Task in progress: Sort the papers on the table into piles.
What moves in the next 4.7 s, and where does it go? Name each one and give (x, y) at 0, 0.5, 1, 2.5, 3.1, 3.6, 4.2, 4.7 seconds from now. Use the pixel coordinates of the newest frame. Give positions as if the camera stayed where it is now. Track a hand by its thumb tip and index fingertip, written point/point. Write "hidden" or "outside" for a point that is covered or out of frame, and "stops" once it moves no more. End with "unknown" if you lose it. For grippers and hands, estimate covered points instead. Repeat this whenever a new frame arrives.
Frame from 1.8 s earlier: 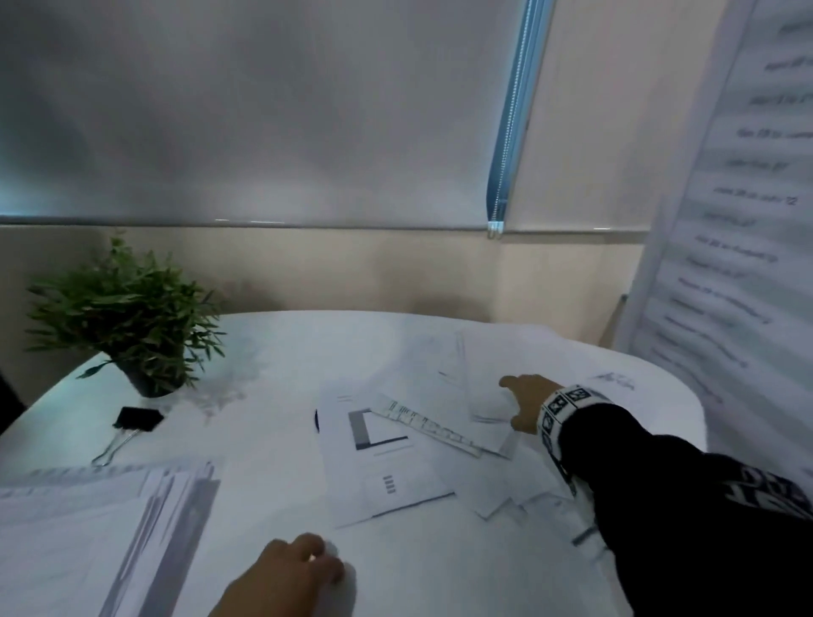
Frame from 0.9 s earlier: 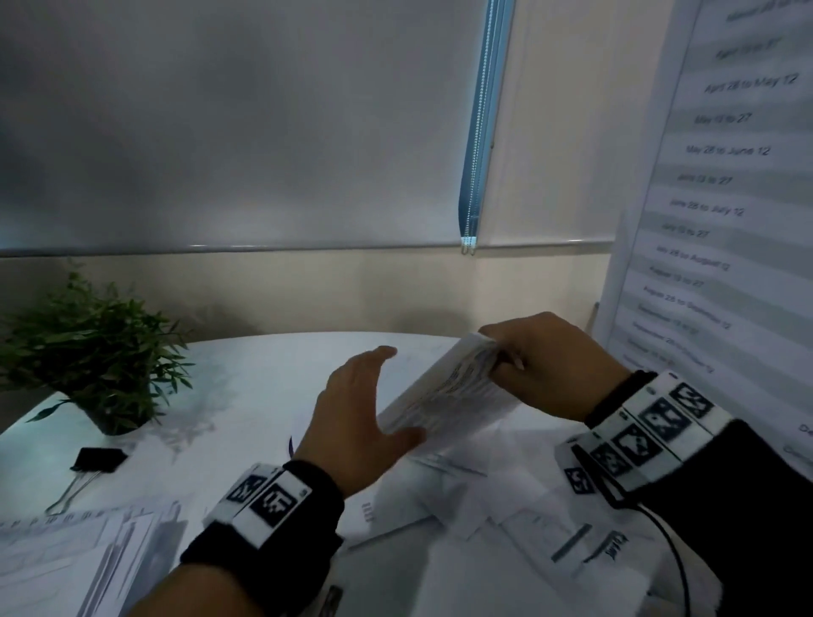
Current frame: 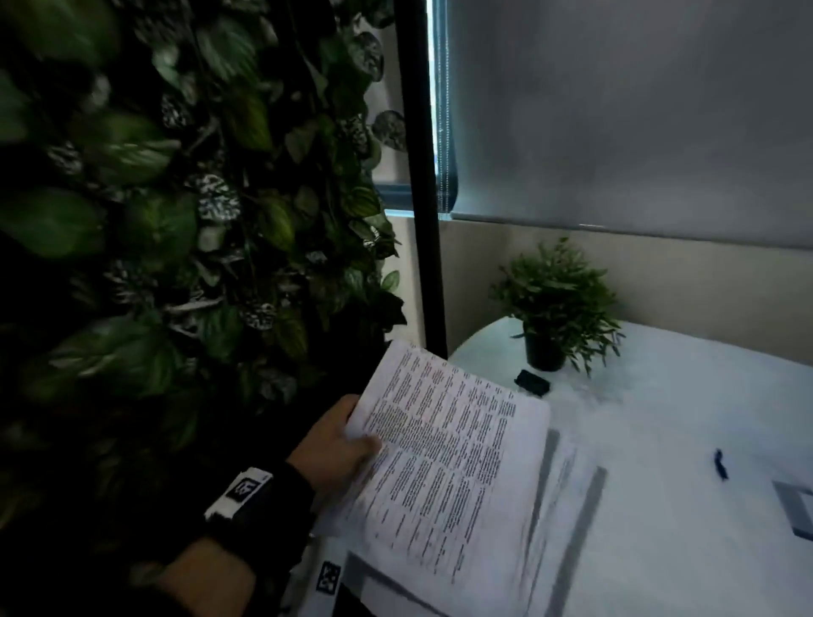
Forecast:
printed table sheets: (716, 488) (538, 459) stops
faintly printed form sheet: hidden hidden outside outside outside (802, 527) hidden hidden

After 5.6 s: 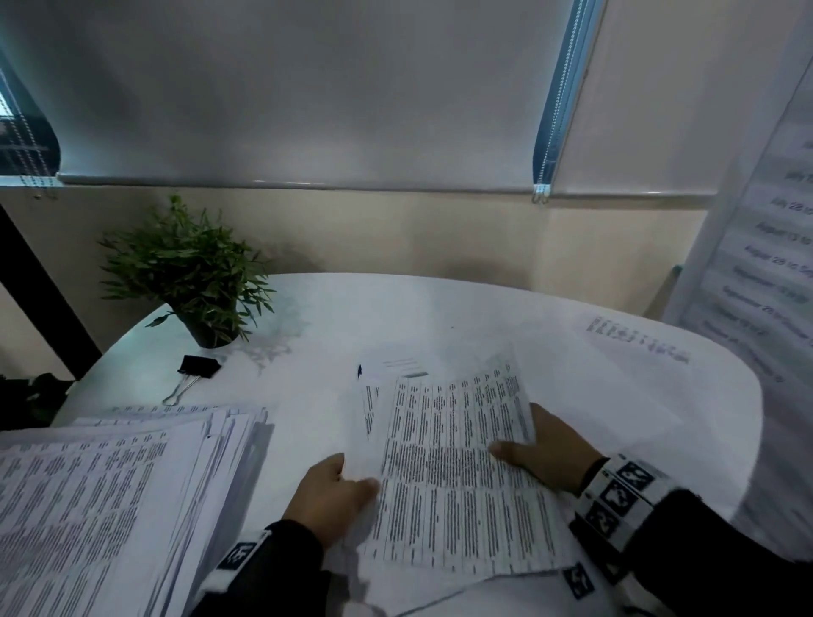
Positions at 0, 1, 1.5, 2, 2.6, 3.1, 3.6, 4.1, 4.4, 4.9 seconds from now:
printed table sheet: (457, 471) hidden hidden (85, 528) stops
printed table sheets: hidden hidden hidden (525, 407) (525, 407) (527, 403) (474, 299) (489, 343) (459, 357) (414, 434)

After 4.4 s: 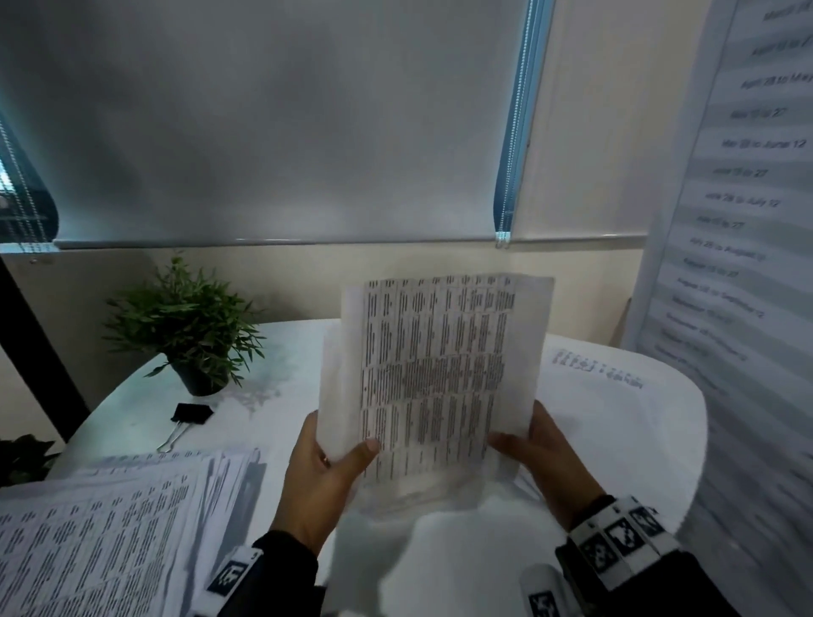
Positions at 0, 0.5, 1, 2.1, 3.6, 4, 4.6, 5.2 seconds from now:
printed table sheets: (432, 382) (398, 453) (381, 455) (380, 496) hidden hidden hidden hidden
sheet with screenshot picture: (409, 441) (409, 441) (409, 441) (426, 417) hidden hidden (169, 529) (169, 529)
printed table sheet: hidden hidden hidden hidden hidden hidden (550, 426) (557, 411)
left hand: (386, 443)/(356, 407) (327, 458)/(335, 438) (323, 471)/(331, 445) (333, 519)/(288, 444) unknown
right hand: (484, 436)/(490, 395) (540, 471)/(545, 409) (551, 420)/(560, 429) (460, 414)/(484, 388) unknown

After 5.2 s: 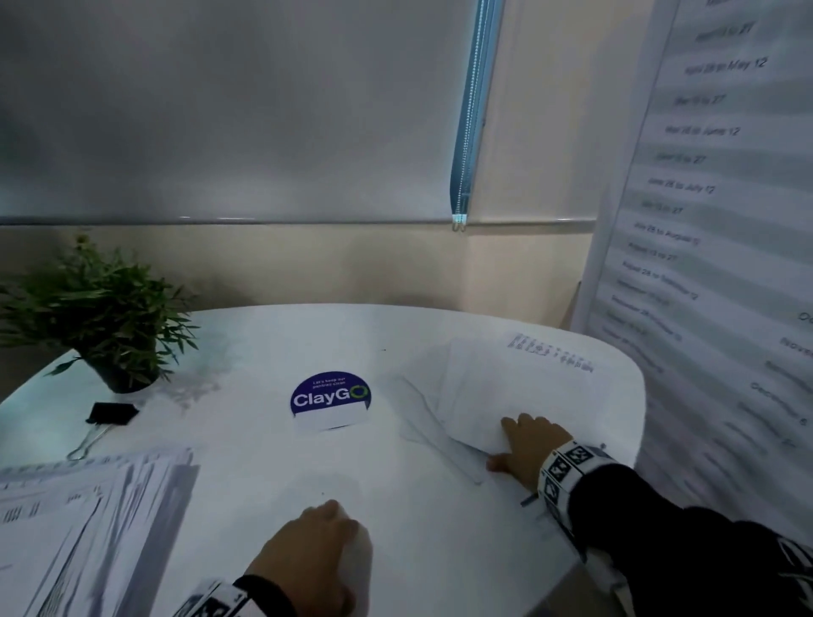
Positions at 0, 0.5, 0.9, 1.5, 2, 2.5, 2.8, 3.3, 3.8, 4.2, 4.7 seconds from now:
printed table sheet: (508, 394) (411, 479) (332, 535) (339, 538) hidden hidden hidden hidden hidden hidden hidden
table sheet marked HR in red: hidden hidden (520, 389) (519, 388) (387, 561) (318, 532) (324, 539) hidden hidden hidden hidden
printed table sheet: hidden hidden hidden hidden (530, 390) (531, 389) (517, 385) (295, 500) (303, 538) (308, 541) (207, 508)
printed table sheet: hidden hidden hidden hidden hidden hidden hidden (542, 389) (542, 389) (502, 371) (335, 521)
left hand: (351, 573)/(362, 528) (359, 483)/(356, 457) (249, 564)/(249, 470) (281, 545)/(284, 523) (255, 471)/(309, 531) (253, 560)/(235, 462) (242, 567)/(277, 532) (246, 470)/(272, 488) (268, 562)/(208, 482) (263, 564)/(261, 531) (260, 537)/(253, 546)
right hand: (485, 453)/(503, 419) (416, 442)/(415, 446) (475, 450)/(495, 404) (469, 430)/(482, 431) (393, 484)/(410, 500) (490, 452)/(510, 413) (494, 425)/(501, 420) (377, 511)/(366, 508) (532, 433)/(551, 407) (505, 403)/(499, 394) (407, 497)/(409, 479)

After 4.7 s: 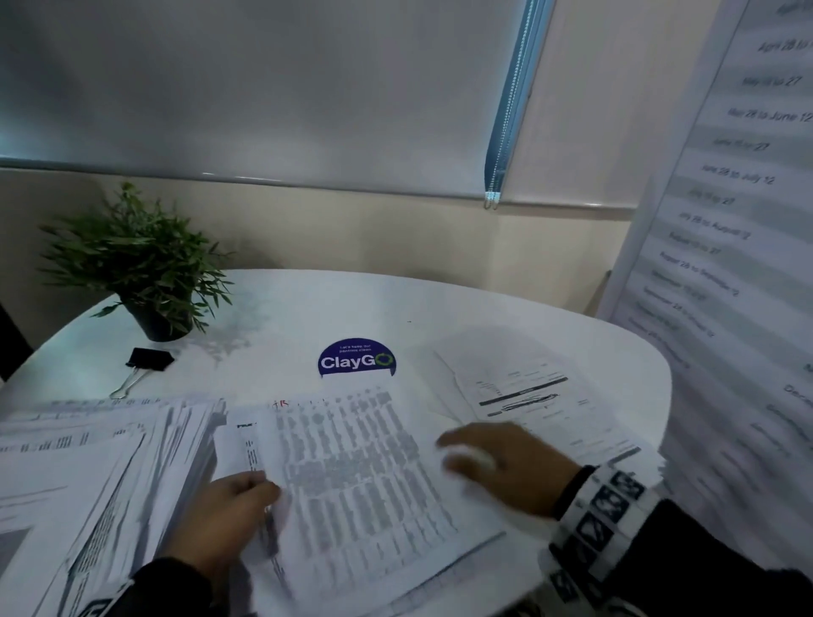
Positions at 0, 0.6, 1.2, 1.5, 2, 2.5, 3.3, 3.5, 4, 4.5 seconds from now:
printed table sheet: (362, 477) (379, 470) hidden hidden hidden hidden hidden hidden hidden hidden
form with dark bars and handwriting: (559, 413) (526, 388) (381, 490) (377, 492) (365, 578) (365, 578) (365, 578) (365, 578) hidden hidden
printed table sheet: hidden (468, 396) (468, 396) (473, 397) (366, 365) (346, 463) (328, 482) (323, 515) hidden hidden
table sheet marked ADMIN: hidden hidden hidden hidden (541, 374) (541, 374) (487, 364) (361, 401) (340, 406) (341, 391)
left hand: (290, 485)/(284, 493) (288, 516)/(285, 486) (283, 516)/(278, 473) (276, 499)/(291, 478) (281, 483)/(289, 472) (281, 498)/(282, 491) (274, 506)/(292, 478) (257, 428)/(294, 459) (281, 425)/(242, 356) (287, 389)/(275, 357)
right hand: (437, 461)/(435, 444) (517, 398)/(505, 367) (457, 425)/(488, 378) (487, 417)/(493, 410) (452, 381)/(459, 333) (481, 436)/(485, 392) (522, 392)/(508, 368) (418, 442)/(382, 422) (426, 387)/(471, 349) (414, 374)/(422, 342)

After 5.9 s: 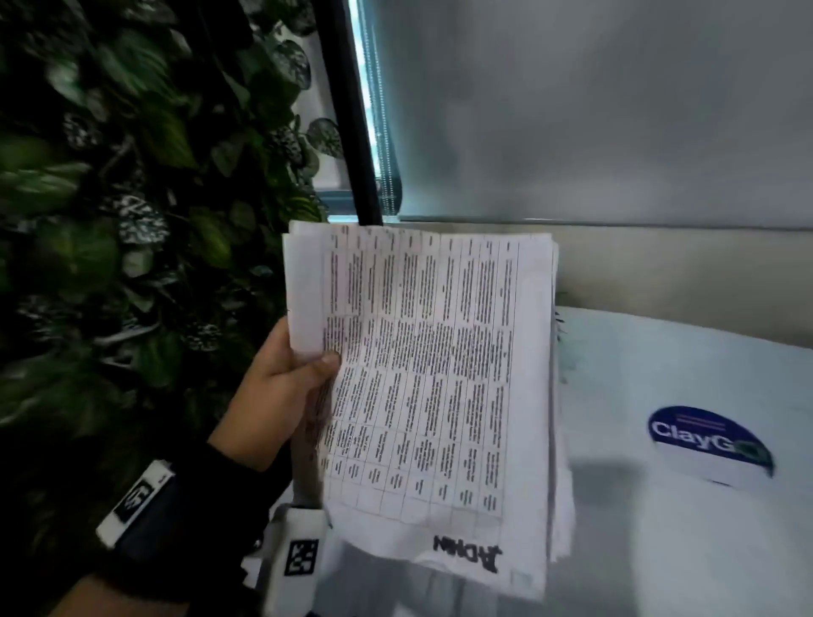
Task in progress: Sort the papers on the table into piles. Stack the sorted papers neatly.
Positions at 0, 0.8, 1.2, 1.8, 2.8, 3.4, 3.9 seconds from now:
thick stack of papers: (537, 505) (537, 505) (432, 530) (490, 529) (808, 481) (795, 440) (797, 429)
table sheet marked ADMIN: hidden hidden (405, 516) (467, 529) (798, 515) (794, 456) (811, 430)

